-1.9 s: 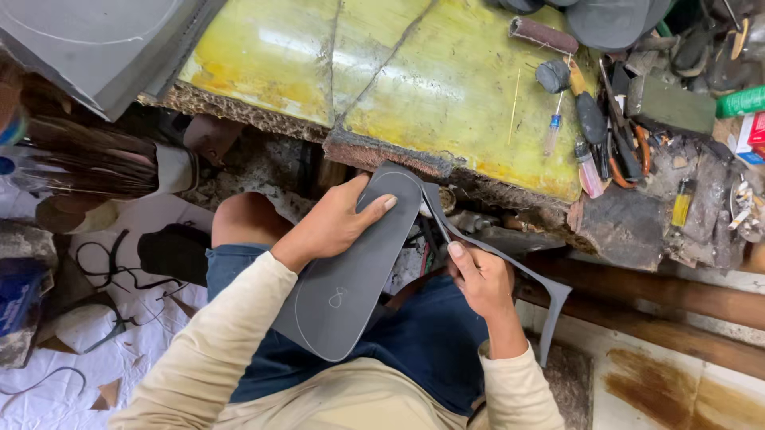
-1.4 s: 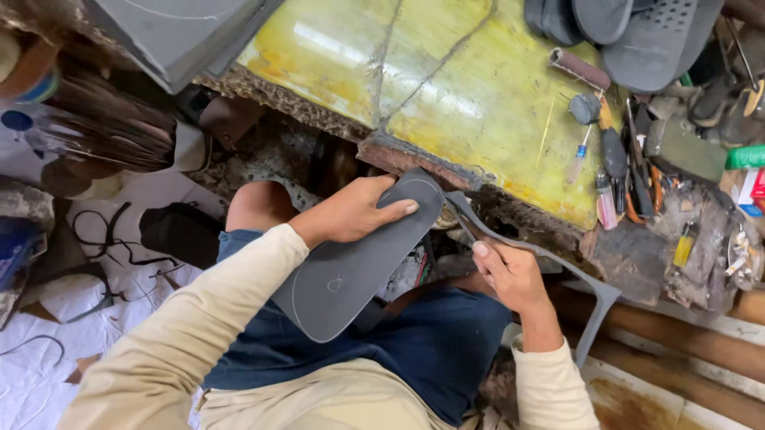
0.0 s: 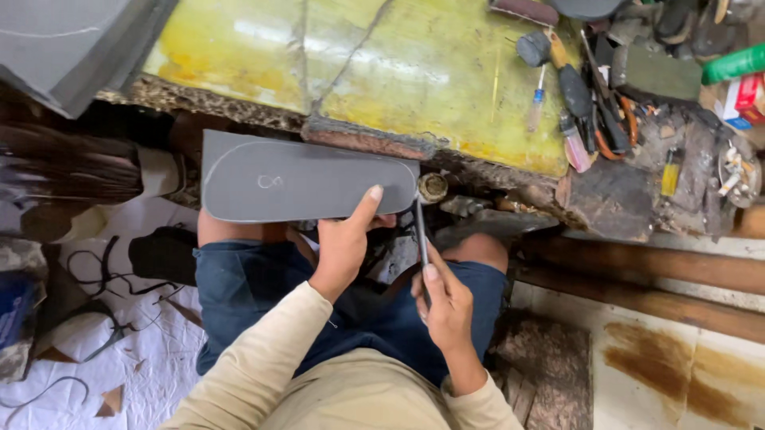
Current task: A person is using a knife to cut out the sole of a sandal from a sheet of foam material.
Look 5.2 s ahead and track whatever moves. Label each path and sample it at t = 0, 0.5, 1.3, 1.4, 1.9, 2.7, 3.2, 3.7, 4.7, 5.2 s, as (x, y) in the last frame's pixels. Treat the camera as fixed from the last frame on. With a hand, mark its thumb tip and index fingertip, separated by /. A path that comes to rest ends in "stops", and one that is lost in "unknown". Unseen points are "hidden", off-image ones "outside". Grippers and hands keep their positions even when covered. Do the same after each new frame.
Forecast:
gray foam sandal sole: (311, 180) (309, 177) (309, 170) (307, 169) (319, 122) (325, 115) (328, 111) (329, 113) (357, 176) (356, 178)
wide-bladed knife with black handle: (422, 233) (421, 223) (437, 193) (438, 190) (409, 239) (409, 228) (405, 207) (396, 183) (408, 226) (407, 209)
left hand: (377, 184)/(380, 193) (383, 186)/(384, 195) (389, 190)/(383, 182) (398, 195)/(378, 177) (360, 157)/(325, 141) (369, 154)/(322, 131) (359, 154)/(329, 130) (359, 152)/(327, 124) (355, 139)/(331, 141) (357, 139)/(332, 139)
right hand: (431, 268)/(423, 246) (426, 255)/(418, 233) (455, 217)/(438, 199) (460, 209)/(442, 194) (417, 274)/(412, 245) (422, 259)/(412, 236) (417, 238)/(402, 220) (406, 197)/(391, 242) (416, 249)/(407, 288) (420, 232)/(399, 220)

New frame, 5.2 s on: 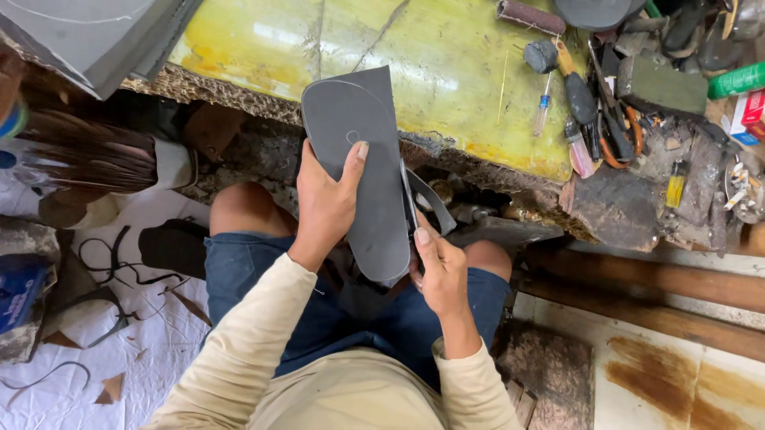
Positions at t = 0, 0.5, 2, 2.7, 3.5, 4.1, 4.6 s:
gray foam sandal sole: (365, 176) (350, 171) (361, 174) (370, 175) (363, 175) (366, 174) (373, 210)
wide-bladed knife with black handle: (412, 209) (682, 185) (636, 280) (532, 307) (407, 231) (408, 202) (416, 223)
left hand: (367, 138)/(343, 138) (353, 153)/(329, 137) (355, 142)/(339, 129) (358, 142)/(346, 135) (357, 145)/(339, 137) (360, 137)/(336, 134) (362, 155)/(350, 150)
right hand: (424, 231)/(404, 220) (685, 185)/(668, 194) (644, 281)/(627, 283) (543, 309)/(519, 307) (417, 262)/(410, 231) (417, 234)/(407, 207) (428, 255)/(415, 230)

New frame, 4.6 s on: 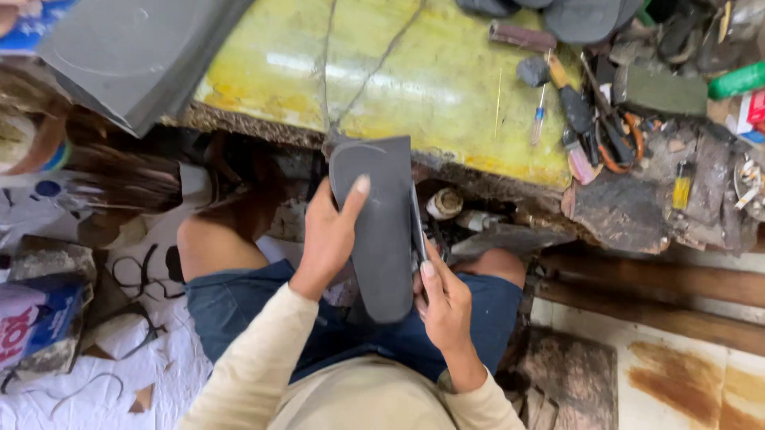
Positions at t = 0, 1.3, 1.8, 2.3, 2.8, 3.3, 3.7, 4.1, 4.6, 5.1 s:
gray foam sandal sole: (377, 227) (369, 234) (362, 236) (380, 259) (374, 258) (366, 255) (359, 250) (358, 248) (388, 288) (209, 284)
wide-bladed knife with black handle: (420, 236) (418, 214) (422, 208) (442, 245) (443, 239) (441, 226) (443, 214) (454, 223) (437, 231) (426, 248)
left hand: (364, 177)/(354, 171) (366, 170)/(354, 173) (368, 167)/(356, 176) (404, 201)/(387, 209) (405, 198)/(384, 206) (394, 201)/(376, 208) (395, 207)/(373, 214) (391, 208)/(372, 212) (376, 276)/(367, 253) (202, 301)/(206, 299)
right hand: (432, 267)/(419, 244) (434, 235)/(419, 213) (438, 232)/(424, 216) (454, 270)/(444, 250) (452, 257)/(447, 288) (451, 245)/(456, 276) (449, 230)/(461, 259) (460, 238)/(455, 233) (406, 258)/(424, 227) (414, 259)/(418, 234)

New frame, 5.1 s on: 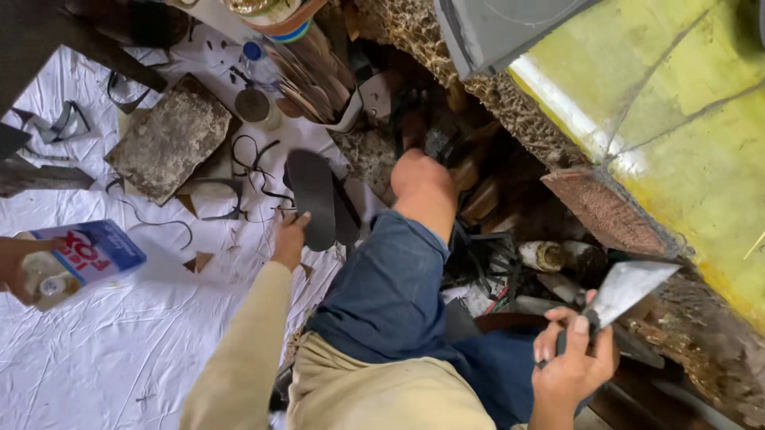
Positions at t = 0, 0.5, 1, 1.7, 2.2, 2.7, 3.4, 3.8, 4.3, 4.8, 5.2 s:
gray foam sandal sole: (312, 198) (324, 198) (327, 194) (333, 185) stops
wide-bladed knife with black handle: (598, 313) (569, 307) (578, 303) outside (751, 293) (742, 308) (646, 318) (745, 352) outside outside outside
gray foam sheet with traced outline and loop mark: (508, 24) (508, 24) (508, 24) (645, 280) (609, 279) (599, 279) (557, 243) (505, 233) (502, 231) (512, 218) (528, 215)
left hand: (310, 214)/(309, 212) (328, 248)/(332, 229) (540, 71)/outside (526, 316)/(543, 236) (471, 190)/(487, 223) (510, 246)/(491, 217) (511, 237)/(491, 188) (507, 285)/(497, 263) (494, 283)/(488, 248) (519, 252)/(503, 220) (546, 257)/(528, 232)
right hand: (581, 317)/(589, 292) (553, 318)/(558, 296) (575, 317)/(560, 293) (727, 287)/(714, 276) (718, 301)/(672, 311) (691, 296)/(668, 316) (608, 314)/(594, 317) (750, 367)/(726, 359) outside outside outside

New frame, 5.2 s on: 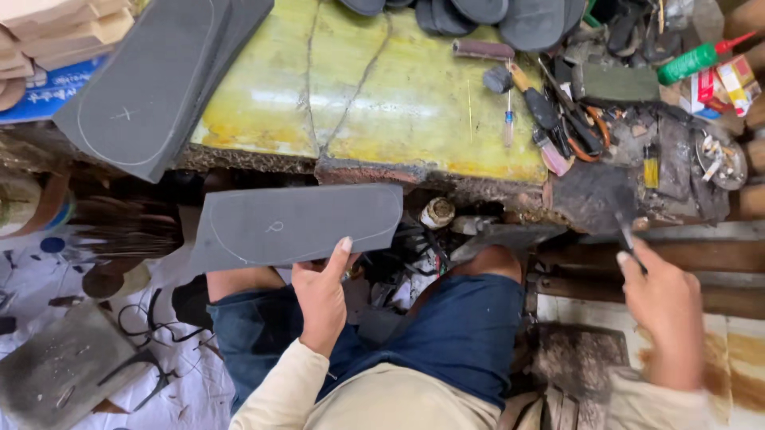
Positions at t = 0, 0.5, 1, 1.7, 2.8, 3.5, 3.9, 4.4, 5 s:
wide-bladed knife with black handle: (629, 239) (494, 283) (411, 267) (413, 255) (416, 235) (430, 243) (426, 253) (428, 250) (429, 245)
gray foam sheet with traced outline and loop mark: (299, 226) (302, 222) (306, 241) (304, 243) (299, 223) (315, 178) (315, 177) (309, 168) (311, 158)
left hand: (346, 242)/(327, 232) (363, 223)/(345, 211) (375, 231)/(367, 225) (381, 235)/(360, 225) (373, 230)/(357, 214) (387, 196)/(360, 204) (389, 197)/(362, 194) (383, 198)/(352, 188) (377, 195)/(351, 189)
right hand: (626, 256)/(628, 236) (481, 292)/(495, 263) (419, 298)/(419, 270) (420, 284)/(416, 263) (425, 261)/(418, 240) (433, 271)/(431, 247) (431, 283)/(429, 262) (436, 279)/(431, 258) (439, 270)/(431, 251)

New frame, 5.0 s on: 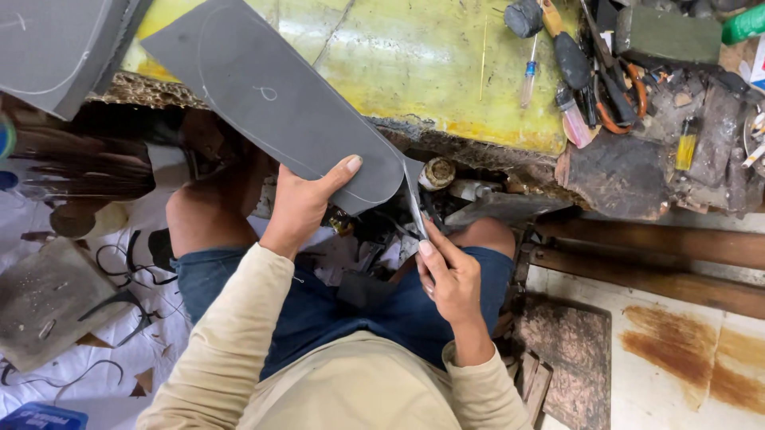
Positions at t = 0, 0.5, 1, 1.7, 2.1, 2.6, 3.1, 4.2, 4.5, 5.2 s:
wide-bladed knife with black handle: (418, 217) (413, 209) (405, 188) (385, 223) (381, 195) (385, 177) (402, 235) (385, 166) (397, 212) (412, 231)
gray foam sheet with traced outline and loop mark: (281, 104) (292, 99) (296, 87) (314, 99) (319, 97) (317, 103) (336, 168) (340, 166) (344, 215) (368, 229)
left hand: (360, 156)/(331, 146) (360, 159)/(336, 144) (352, 158)/(331, 144) (321, 146)/(305, 143) (324, 145)/(307, 143) (325, 154)/(313, 154) (323, 143)/(315, 148) (325, 137)/(314, 142) (329, 164)/(321, 160) (358, 171)/(350, 158)
right hand: (426, 246)/(420, 223) (425, 241)/(416, 219) (415, 217)/(402, 206) (394, 253)/(379, 244) (388, 220)/(373, 254) (394, 212)/(391, 186) (409, 273)/(408, 243) (395, 194)/(391, 168) (413, 246)/(401, 225) (423, 264)/(414, 240)

